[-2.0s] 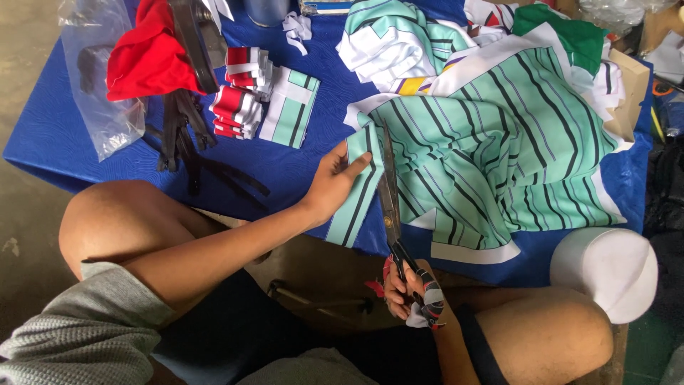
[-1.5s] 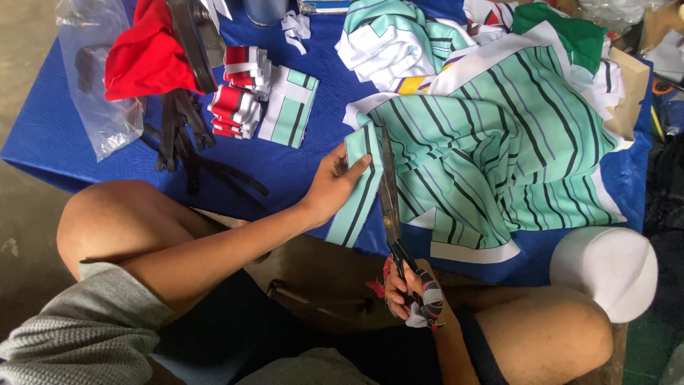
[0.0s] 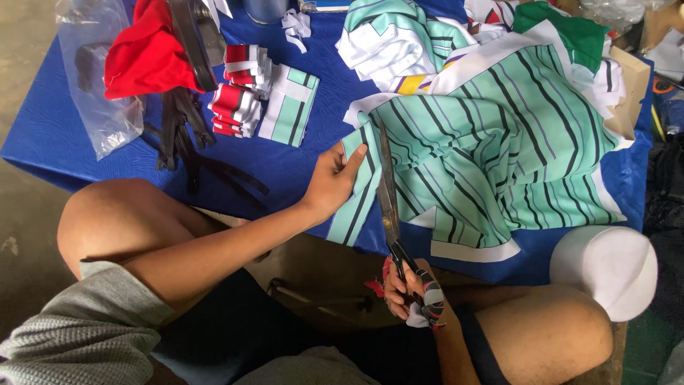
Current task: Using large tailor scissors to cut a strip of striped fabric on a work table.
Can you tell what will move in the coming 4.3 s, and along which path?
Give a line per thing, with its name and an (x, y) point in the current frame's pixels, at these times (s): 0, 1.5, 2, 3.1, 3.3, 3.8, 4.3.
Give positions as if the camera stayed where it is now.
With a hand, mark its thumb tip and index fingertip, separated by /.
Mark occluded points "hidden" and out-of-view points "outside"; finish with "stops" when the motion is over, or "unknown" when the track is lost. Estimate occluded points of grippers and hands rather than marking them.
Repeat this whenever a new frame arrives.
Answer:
left hand: (363, 149)/(350, 163) (361, 150)/(339, 172) (362, 137)/(344, 156) (362, 142)/(341, 164) stops

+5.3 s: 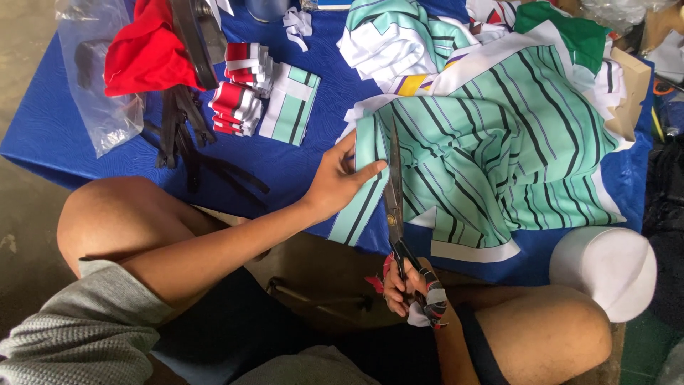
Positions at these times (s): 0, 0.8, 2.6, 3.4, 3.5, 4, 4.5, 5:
large tailor scissors: (393, 219) (395, 218) (367, 262) (368, 265) stops
mint striped fabric with white border: (482, 145) (484, 147) (504, 157) (500, 156) stops
left hand: (384, 163)/(378, 131) (386, 170)/(381, 132) (355, 160)/(334, 202) (359, 167)/(338, 205) (358, 164)/(346, 207) (357, 164)/(333, 204) (358, 165)/(334, 205) (361, 170)/(331, 208)
right hand: (410, 267)/(402, 292) (411, 269)/(401, 289) (359, 350)/(363, 353) (379, 350)/(366, 359) (380, 351)/(367, 359) (384, 360)/(370, 356) (386, 347)/(374, 357) (387, 342)/(371, 355)

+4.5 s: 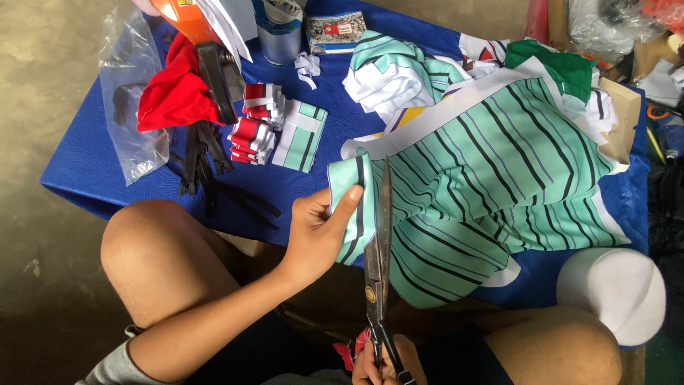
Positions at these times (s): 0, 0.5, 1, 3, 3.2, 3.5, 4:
left hand: (357, 192)/(337, 228) (360, 196)/(334, 230) (359, 195)/(330, 228) (347, 183)/(339, 218) stops
right hand: (392, 372)/(380, 382) (393, 366)/(377, 380) (394, 375)/(377, 379) outside/(367, 378) (380, 384)/(369, 378) (389, 380)/(371, 381) (385, 382)/(375, 384)

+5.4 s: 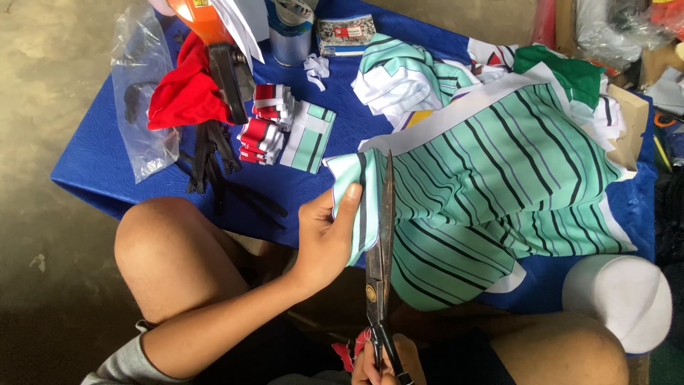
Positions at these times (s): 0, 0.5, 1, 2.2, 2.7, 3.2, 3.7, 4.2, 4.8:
left hand: (354, 190)/(348, 225) (348, 188)/(340, 226) (350, 171)/(351, 196) (337, 181)/(353, 205) (341, 176)/(325, 212) (334, 186)/(348, 208) (330, 187)/(342, 211) (344, 188)/(358, 167) (355, 191)/(354, 191)

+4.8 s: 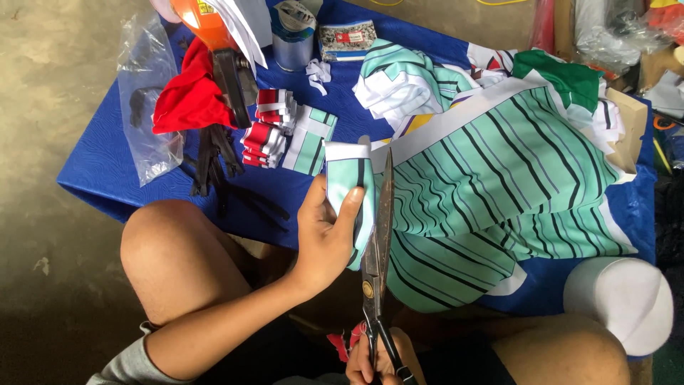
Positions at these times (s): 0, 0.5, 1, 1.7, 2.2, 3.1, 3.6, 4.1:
left hand: (356, 193)/(356, 193) (355, 197)/(352, 201) (352, 198)/(349, 203) (330, 176)/(326, 213) (317, 182)/(324, 214) (314, 185)/(320, 216) (316, 189)/(319, 221) (318, 197)/(318, 229)
right hand: (387, 380)/(366, 365) (397, 380)/(370, 378) (373, 350)/(375, 375) (380, 380)/(367, 375) (386, 383)/(366, 378) (369, 371)/(368, 377) (366, 347)/(372, 373) (372, 357)/(372, 374)

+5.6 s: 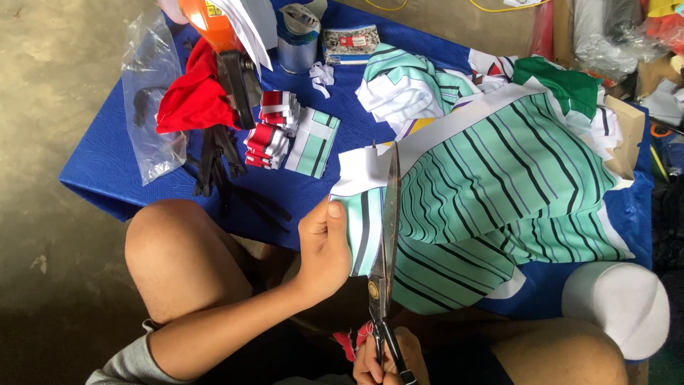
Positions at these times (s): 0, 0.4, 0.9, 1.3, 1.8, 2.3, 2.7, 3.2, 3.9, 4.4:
left hand: (334, 208)/(334, 236) (367, 197)/(371, 184) (354, 202)/(357, 198) (350, 202)/(354, 197) (347, 200)/(352, 195) (344, 201)/(350, 202) (350, 212)/(359, 199) (349, 211)/(358, 196) (355, 216)/(365, 204) (357, 218)/(370, 207)
right hand: (392, 384)/(380, 381) outside/(375, 373) (387, 380)/(372, 373) (394, 384)/(376, 351) (393, 377)/(375, 373) (374, 362)/(376, 375) (384, 343)/(376, 375) (385, 339)/(381, 373) (395, 379)/(386, 379) (397, 375)/(387, 375)

